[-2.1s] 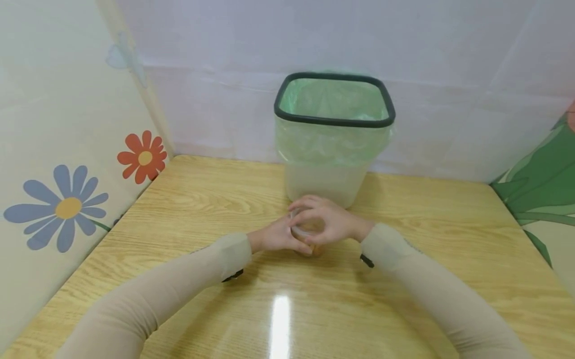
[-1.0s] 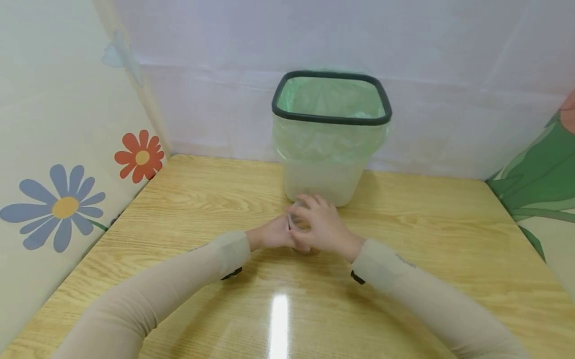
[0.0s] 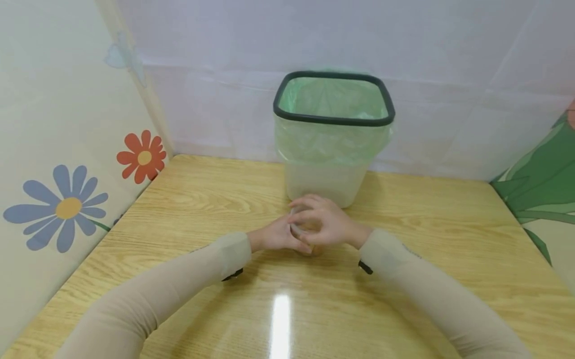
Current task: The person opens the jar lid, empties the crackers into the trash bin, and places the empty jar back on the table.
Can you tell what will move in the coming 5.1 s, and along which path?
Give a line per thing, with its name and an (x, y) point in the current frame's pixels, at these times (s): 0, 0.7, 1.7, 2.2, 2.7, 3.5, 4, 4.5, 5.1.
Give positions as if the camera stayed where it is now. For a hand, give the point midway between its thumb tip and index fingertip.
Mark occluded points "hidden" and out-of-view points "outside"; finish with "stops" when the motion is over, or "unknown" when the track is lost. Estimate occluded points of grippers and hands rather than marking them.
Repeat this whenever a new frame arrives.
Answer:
clear round jar lid: (308, 221) (308, 221) (315, 214) (323, 214) (329, 215) (336, 218) (341, 219) (347, 220) (352, 219)
right hand: (285, 229) (286, 231) (294, 222) (300, 222) (304, 224) (313, 227) (317, 227) (323, 227) (326, 226)

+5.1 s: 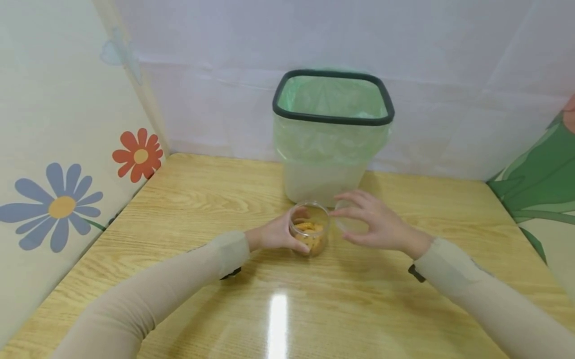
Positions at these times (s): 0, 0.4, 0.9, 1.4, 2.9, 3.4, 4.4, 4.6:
clear round jar lid: (351, 218) (355, 220) (360, 222) (362, 225) (363, 236) (363, 239) stops
right hand: (326, 225) (331, 225) (335, 228) (336, 229) (340, 243) (340, 246) stops

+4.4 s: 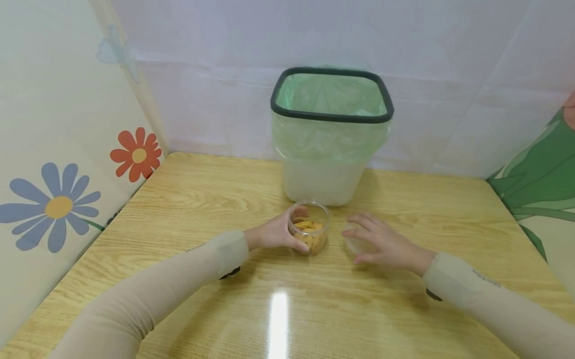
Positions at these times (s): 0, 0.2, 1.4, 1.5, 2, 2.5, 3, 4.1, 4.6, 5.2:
clear plastic jar of crackers: (308, 228) (308, 228) (308, 228) (308, 228) (308, 228) (307, 228) (300, 223) (292, 225) (290, 225) (284, 223)
right hand: (338, 248) (338, 249) (339, 255) (339, 255) (339, 257) (342, 254) (347, 245) (355, 231) (357, 228) (361, 224)

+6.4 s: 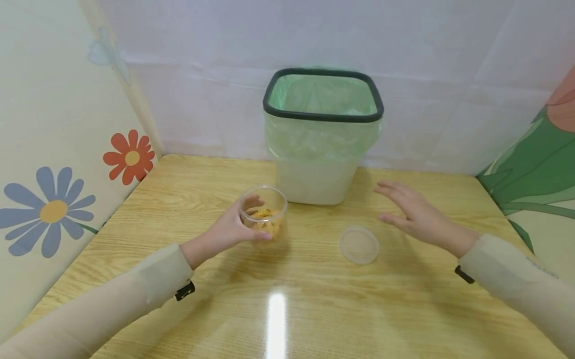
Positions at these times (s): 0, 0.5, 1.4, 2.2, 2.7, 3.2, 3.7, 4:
clear plastic jar of crackers: (264, 214) (259, 209) (250, 206) (246, 198) (244, 197) (239, 189) (230, 177) (225, 169)
left hand: (255, 214) (251, 209) (241, 204) (236, 198) (236, 195) (231, 188) (221, 177) (216, 166)
right hand: (366, 202) (372, 188) (378, 175) (385, 153) (388, 141) (385, 126) (386, 110) (384, 99)

